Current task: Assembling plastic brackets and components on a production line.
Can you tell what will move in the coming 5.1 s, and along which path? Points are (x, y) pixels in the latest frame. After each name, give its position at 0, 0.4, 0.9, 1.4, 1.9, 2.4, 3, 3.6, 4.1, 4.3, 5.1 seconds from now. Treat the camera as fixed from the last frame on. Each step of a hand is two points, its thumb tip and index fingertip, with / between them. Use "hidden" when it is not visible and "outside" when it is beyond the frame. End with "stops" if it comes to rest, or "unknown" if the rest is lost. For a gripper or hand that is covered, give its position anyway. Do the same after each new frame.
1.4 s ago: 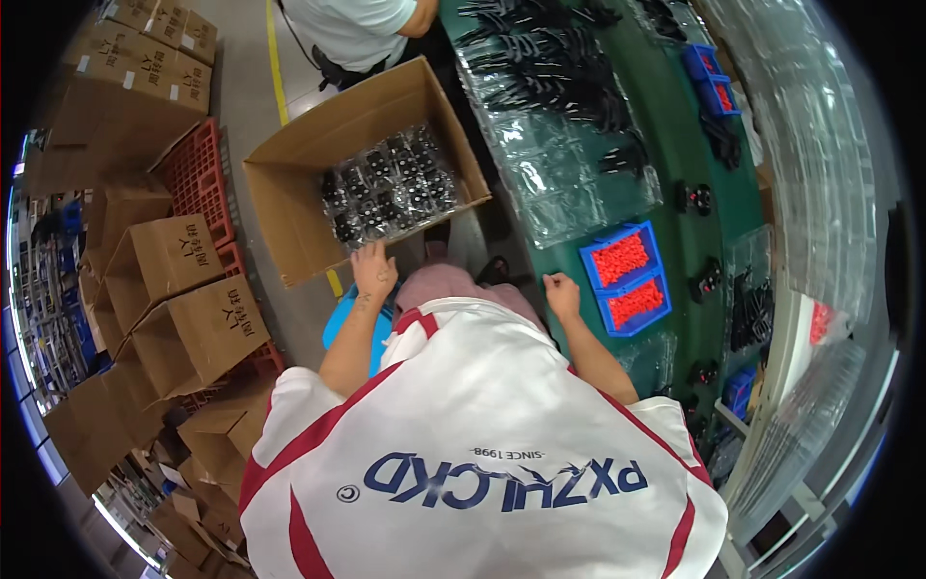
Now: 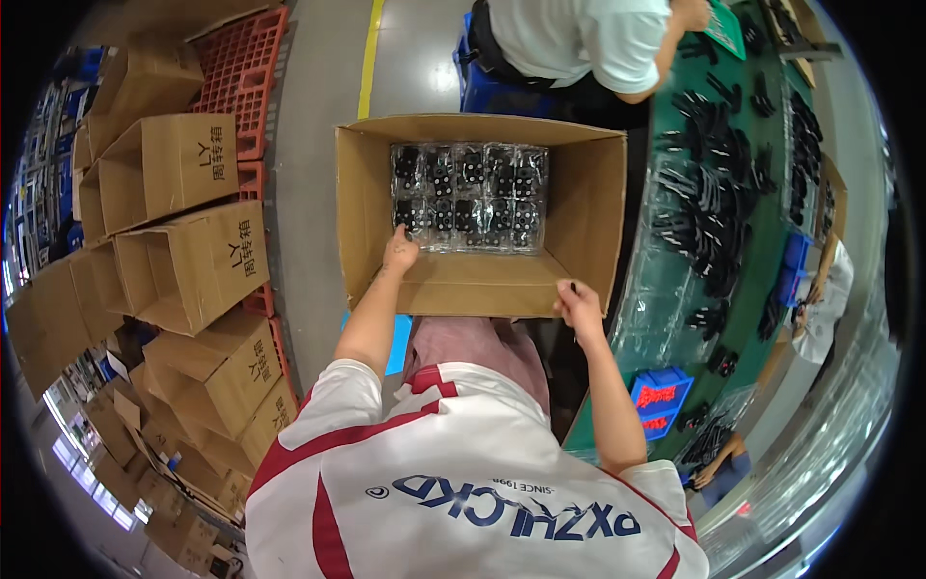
clear plastic tray of black components: (469, 197) (469, 197) (478, 206) (475, 199) (472, 202) (493, 220) (636, 311) (640, 408) (646, 401) (646, 400) (638, 407)
black square plastic component: hidden hidden (534, 188) (537, 187) (539, 189) (576, 185) (702, 330) (681, 417) (675, 423) (670, 421) (647, 445)
black square plastic component: hidden hidden (512, 189) (509, 184) (505, 187) (535, 195) (670, 314) (671, 402) (673, 405) (670, 404) (655, 424)
left hand: (416, 238)/(402, 223) (411, 218)/(394, 210) (402, 216)/(402, 221) (395, 215)/(396, 214) (382, 229)/(382, 229) (363, 232)/(363, 231) (517, 223)/(512, 218) (633, 308)/(628, 302) (680, 276)/(673, 278) (700, 272)/(689, 271) (716, 275)/(704, 271)
right hand: (565, 283)/(557, 285) (584, 240)/(584, 240) (559, 214)/(564, 212) (553, 216)/(555, 219) (563, 226)/(564, 228) (611, 249)/(612, 248) (678, 393)/(675, 388) (664, 465)/(679, 446) (656, 471)/(669, 453) (648, 470)/(662, 454) (617, 485)/(629, 470)

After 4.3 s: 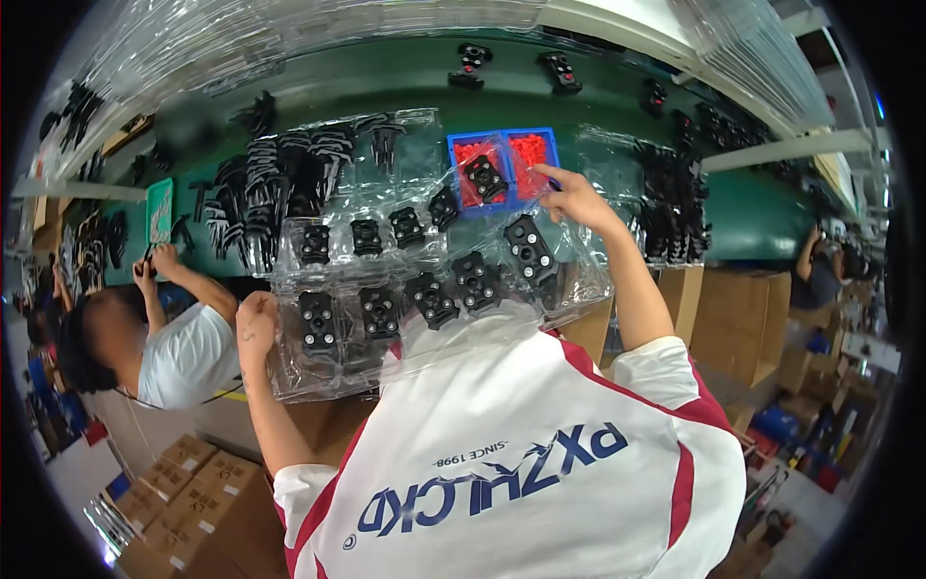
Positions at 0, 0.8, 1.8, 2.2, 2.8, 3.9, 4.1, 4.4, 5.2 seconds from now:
clear plastic tray of black components: (427, 263) (427, 281) (411, 266) (417, 264) (421, 263) (568, 185) (546, 191) (544, 175) (583, 177)
black square plastic component: (483, 177) (515, 210) (437, 175) (413, 154) stops
black square plastic component: (444, 207) (464, 230) (398, 202) (396, 203) (409, 194) stops
left hand: (270, 303)/(278, 302) (267, 280)/(273, 287) (294, 283)/(301, 291) (305, 290)/(309, 296) (305, 300)/(308, 298) (452, 196)/(449, 186) (428, 223)/(428, 222) (452, 190)/(450, 185) (476, 175)/(470, 171)
right hand: (550, 200)/(537, 169) (577, 243)/(568, 213) (511, 158)/(491, 147) (526, 182)/(507, 155) (572, 205)/(560, 170) (676, 166)/(670, 141) (655, 150)/(645, 126) (656, 154)/(654, 136) (677, 203)/(683, 204)

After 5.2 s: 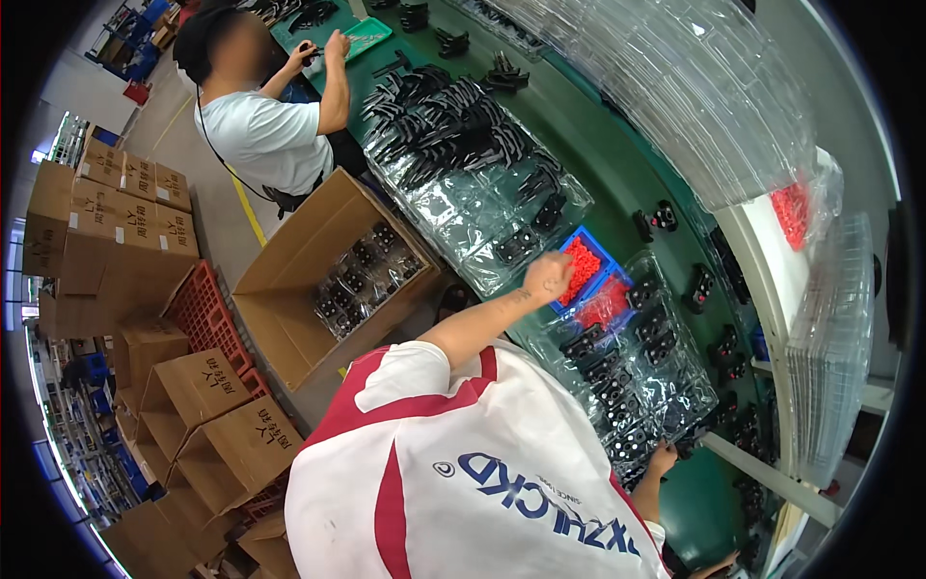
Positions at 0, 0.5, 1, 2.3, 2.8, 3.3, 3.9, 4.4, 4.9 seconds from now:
black square plastic component: (515, 246) (513, 237) (546, 235) hidden hidden hidden hidden hidden hidden
bunch of black plastic brackets: hidden hidden hidden hidden hidden (387, 131) (383, 105) (388, 111) (453, 162)
left hand: (569, 271)/(568, 263) (517, 257)/(522, 232) (553, 238)/(552, 213) (618, 319)/(623, 300) (558, 312)/(559, 291) (434, 173)/(432, 167) (382, 117)/(383, 107) (392, 122)/(400, 116) (444, 161)/(462, 152)
right hand: (662, 441)/(665, 446) (660, 442)/(662, 447) (658, 444)/(658, 449) (655, 440)/(656, 444) (658, 441)/(658, 443) (656, 425)/(668, 426) (618, 426)/(633, 425) (592, 436)/(608, 434) (574, 428)/(587, 425)

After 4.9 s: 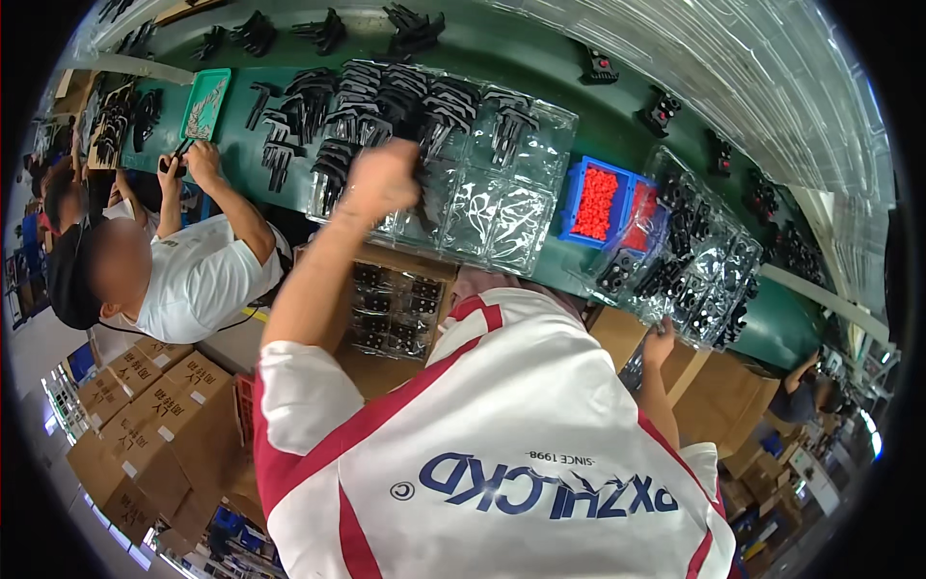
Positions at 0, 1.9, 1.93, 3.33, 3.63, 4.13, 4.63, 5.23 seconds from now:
bunch of black plastic brackets: (415, 181) (521, 219) stops
bunch of black plastic brackets: (311, 98) (316, 75) (326, 82) (321, 89) (317, 90) (330, 80) (342, 74) (480, 191)
left hand: (400, 179)/(411, 154) (312, 83)/(314, 68) (311, 83)/(313, 68) (302, 91)/(297, 83) (298, 86)/(292, 78) (310, 67)/(318, 61) (325, 63)/(334, 55) (450, 179)/(466, 170)
right hand: (656, 327)/(664, 317) (651, 355)/(652, 351) (649, 354)/(650, 350) (651, 356)/(655, 347) (649, 354)/(654, 343) (645, 357)/(650, 344) (642, 371)/(647, 359) (633, 342)/(637, 332)

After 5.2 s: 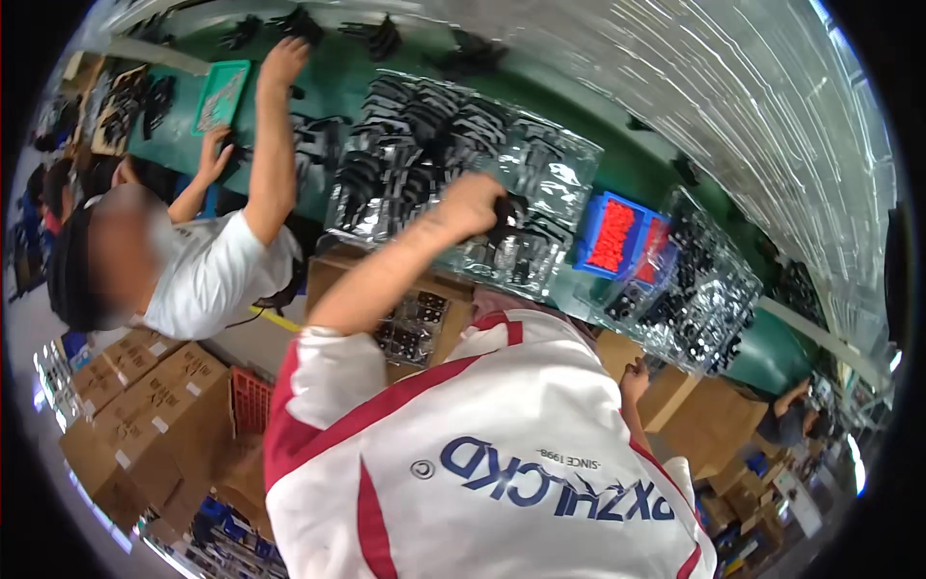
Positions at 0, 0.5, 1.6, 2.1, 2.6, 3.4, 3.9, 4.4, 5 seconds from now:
bunch of black plastic brackets: (310, 145) (310, 145) (310, 145) (298, 127) (296, 130) (333, 144) (320, 149) (311, 207) (453, 257)
left hand: (478, 207)/(494, 198) (494, 235)/(496, 202) (306, 164)/(303, 150) (309, 153)/(307, 146) (301, 132)/(293, 123) (322, 149)/(326, 134) (318, 156)/(317, 147) (300, 212)/(297, 199) (428, 260)/(442, 235)
right hand: (632, 367)/(636, 358) (624, 363)/(628, 354) (621, 364)/(625, 356) (623, 373)/(626, 364) (625, 382)/(628, 374) (619, 369)/(621, 362) (614, 373)/(617, 367) (614, 364)/(616, 356) (607, 356)/(611, 347)

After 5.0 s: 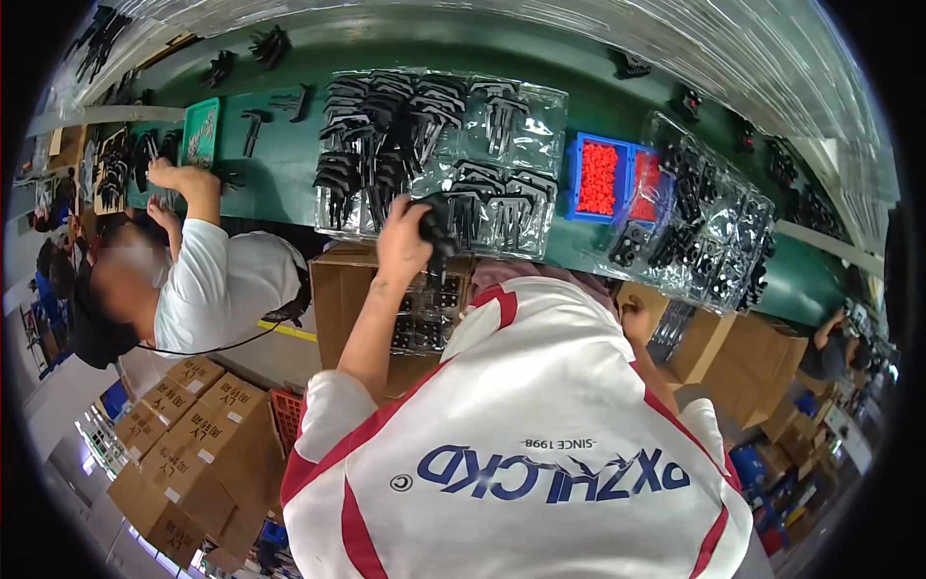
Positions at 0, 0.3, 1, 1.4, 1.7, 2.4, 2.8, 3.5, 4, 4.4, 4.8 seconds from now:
clear plastic tray of black components: (690, 214) (690, 214) (690, 214) (690, 214) (690, 214) (697, 223) (676, 230) (560, 249) (563, 248) (549, 247) (541, 254)
bunch of black plastic brackets: (435, 229) (433, 213) (432, 201) (422, 195) (408, 198) (408, 198) hidden hidden hidden hidden hidden
left hand: (413, 238)/(422, 210) (420, 214)/(428, 195) (440, 220)/(425, 193) (428, 204)/(405, 195) (428, 229)/(411, 217) (623, 220)/(609, 221) (569, 262)/(568, 265) (421, 322)/(407, 278) (415, 299)/(407, 250) (375, 309)/(379, 263) (377, 310)/(376, 271)
right hand: (627, 308)/(630, 298) (627, 324)/(632, 316) (625, 336)/(628, 328) (638, 334)/(638, 325) (697, 313)/(699, 303) (759, 255)/(759, 253) (772, 235)/(773, 217) (659, 133)/(643, 111) (645, 123)/(639, 124) (647, 122)/(651, 123) (632, 123)/(635, 123)

